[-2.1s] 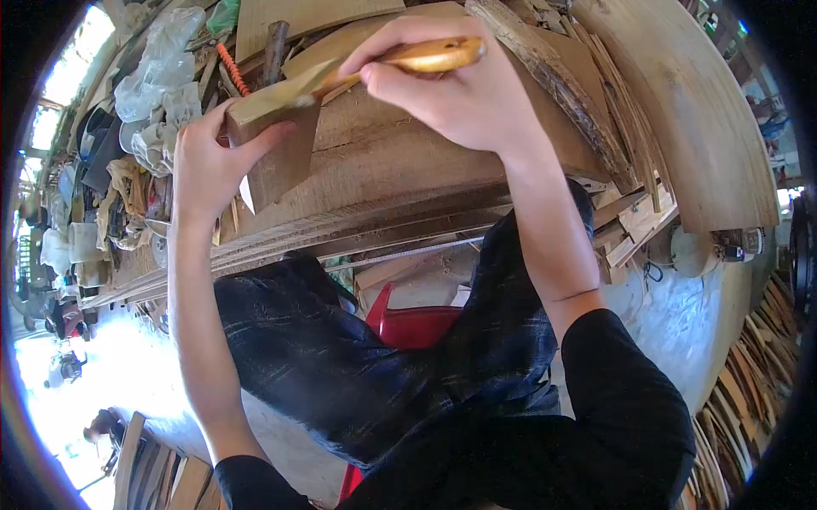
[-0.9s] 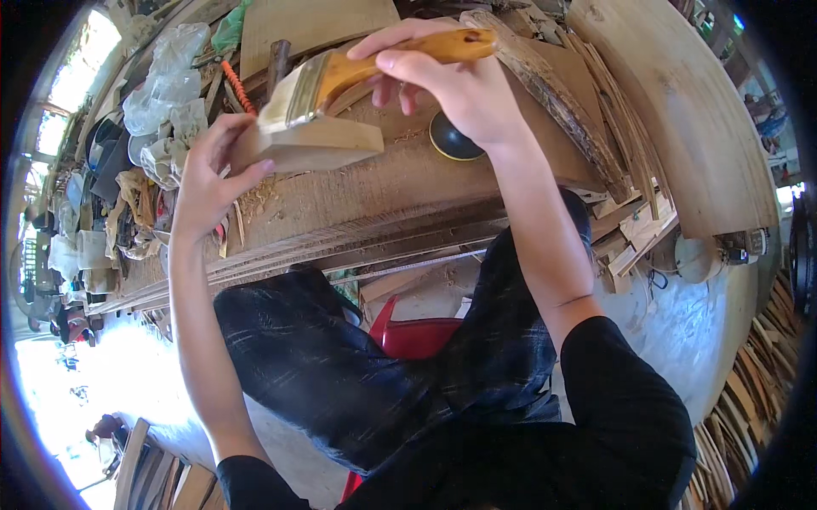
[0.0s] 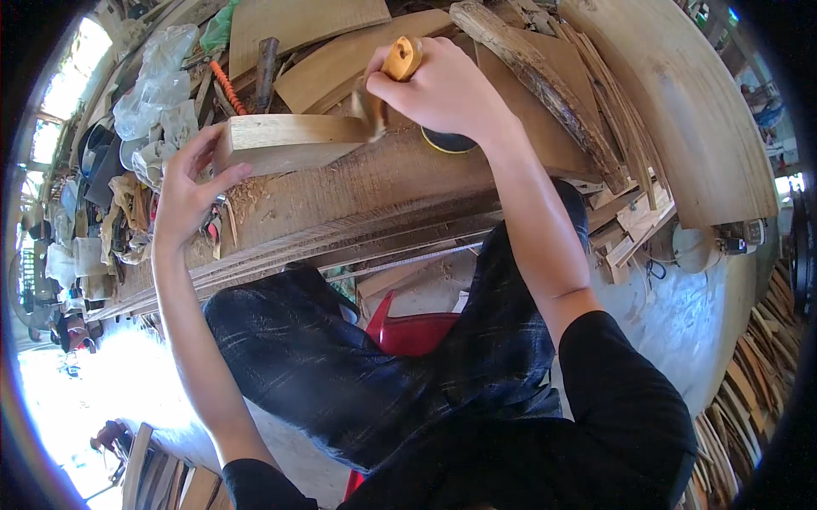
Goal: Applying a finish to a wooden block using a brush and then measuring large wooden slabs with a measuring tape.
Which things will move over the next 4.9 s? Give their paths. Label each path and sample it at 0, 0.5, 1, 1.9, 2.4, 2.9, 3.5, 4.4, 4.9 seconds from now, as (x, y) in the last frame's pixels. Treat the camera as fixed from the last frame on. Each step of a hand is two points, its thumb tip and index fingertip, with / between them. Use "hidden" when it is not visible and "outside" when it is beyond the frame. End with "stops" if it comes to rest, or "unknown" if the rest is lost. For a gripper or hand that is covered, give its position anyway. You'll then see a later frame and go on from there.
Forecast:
small wooden block: (288, 142) (303, 148) (299, 131) (283, 159) (278, 160) (283, 171) (266, 168) (269, 163) (272, 139)
paintbrush with orange handle: (383, 84) (319, 87) (368, 71) (330, 84) (338, 77) (297, 135) (295, 170) (337, 120) (341, 61)
left hand: (246, 171)/(232, 130) (243, 165)/(236, 118) (274, 153)/(251, 102) (259, 150)/(247, 97) (236, 164)/(246, 95) (224, 135)/(240, 93) (233, 133)/(233, 103) (230, 129)/(233, 109) (263, 159)/(247, 122)
right hand: (375, 79)/(382, 80) (329, 70)/(313, 75) (376, 56)/(371, 66) (351, 67)/(334, 71) (349, 76)/(331, 76) (310, 126)/(292, 126) (302, 185)/(291, 170) (334, 142)/(324, 127) (357, 83)/(335, 67)

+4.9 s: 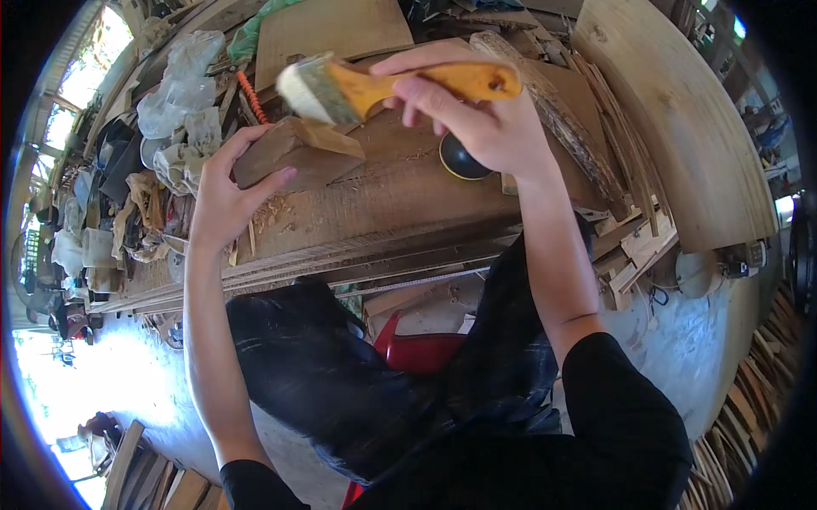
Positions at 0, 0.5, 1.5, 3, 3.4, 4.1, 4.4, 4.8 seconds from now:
small wooden block: (300, 154) (300, 155) (312, 190) (313, 210) (328, 207) (353, 213) (363, 225) (308, 251)
paintbrush with orange handle: (377, 88) (398, 91) (411, 92) stops
black and yellow sanding disc: (463, 156) (463, 156) (463, 156) (336, 189) (432, 150) (580, 191) (452, 218) (363, 222)
left hand: (290, 173)/(276, 135) (291, 177)/(261, 150) (326, 183)/(300, 131) (358, 192)/(321, 180) (345, 202)/(308, 163) (324, 192)/(303, 166) (382, 223)/(343, 198) (352, 232)/(318, 202)
right hand: (393, 111)/(372, 94) (406, 114)/(397, 103) (452, 104)/(437, 68) (345, 175)/(374, 142) (424, 134)/(449, 122) (583, 183)/(585, 158) (453, 231)/(473, 184) (367, 225)/(391, 185)

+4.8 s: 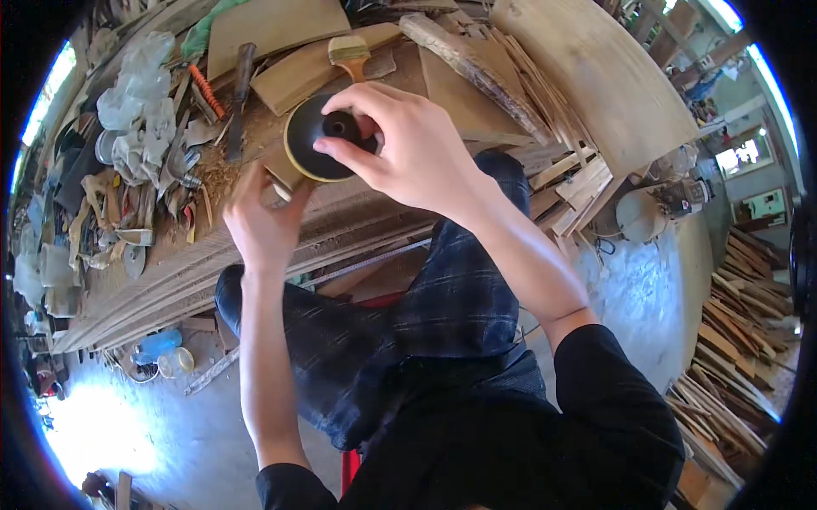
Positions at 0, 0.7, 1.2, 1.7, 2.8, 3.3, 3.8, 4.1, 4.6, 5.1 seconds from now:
small wooden block: (281, 166) (283, 124) (291, 114) (259, 122) (248, 128) (260, 114) (257, 125) stops
black and yellow sanding disc: (329, 136) (358, 125) stops
blue tape measure: (370, 256) (370, 256) hidden hidden hidden (371, 239) (269, 142) (380, 69) (432, 78) (527, 87)
left hand: (314, 166)/(282, 143) (285, 172)/(258, 153) (303, 158)/(269, 153) (287, 160)/(256, 177) (260, 166)/(245, 180) (260, 136)/(247, 159) (96, 250)/(103, 232) (272, 164)/(266, 156) (374, 256)/(355, 220) (385, 247)/(356, 193)
right hand: (334, 136)/(352, 106) (364, 126)/(372, 105) (344, 264)/(343, 261) (303, 252)/(298, 250) (340, 279)/(334, 274) (326, 256)/(319, 252) (325, 199)/(318, 187) (364, 128)/(356, 119) (402, 23)/(388, 30) outside

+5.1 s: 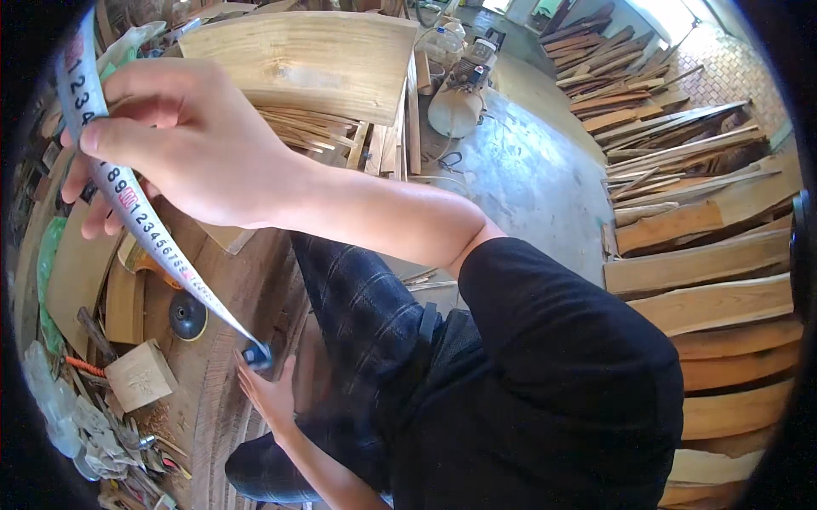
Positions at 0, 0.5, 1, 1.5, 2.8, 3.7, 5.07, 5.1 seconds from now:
blue tape measure: (185, 274) (185, 143) hidden (529, 104) (703, 196) (729, 262) (753, 302) (754, 302)
left hand: (288, 360)/(234, 348) (287, 358)/(259, 357) (296, 191)/(253, 146) (544, 129)/(528, 108) (713, 201)/(702, 196) (738, 266)/(733, 261) (740, 305)/(732, 310) (740, 305)/(732, 310)

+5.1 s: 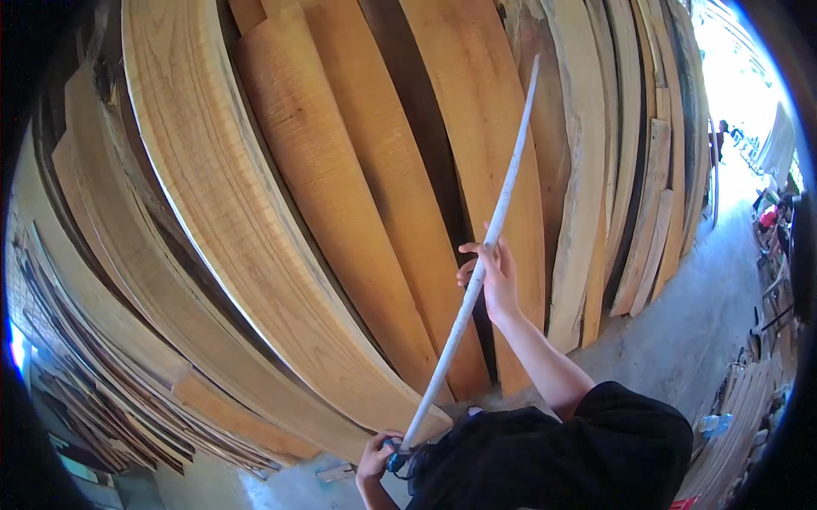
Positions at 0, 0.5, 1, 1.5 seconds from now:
blue tape measure: (397, 456) (374, 411) (368, 421) (412, 372)
left hand: (395, 446)/(400, 434) (403, 413)/(384, 390) (359, 401)/(394, 402) (399, 359)/(419, 361)
right hand: (483, 246)/(486, 226) (401, 218)/(415, 182) (342, 289)/(349, 276) (387, 259)/(385, 252)

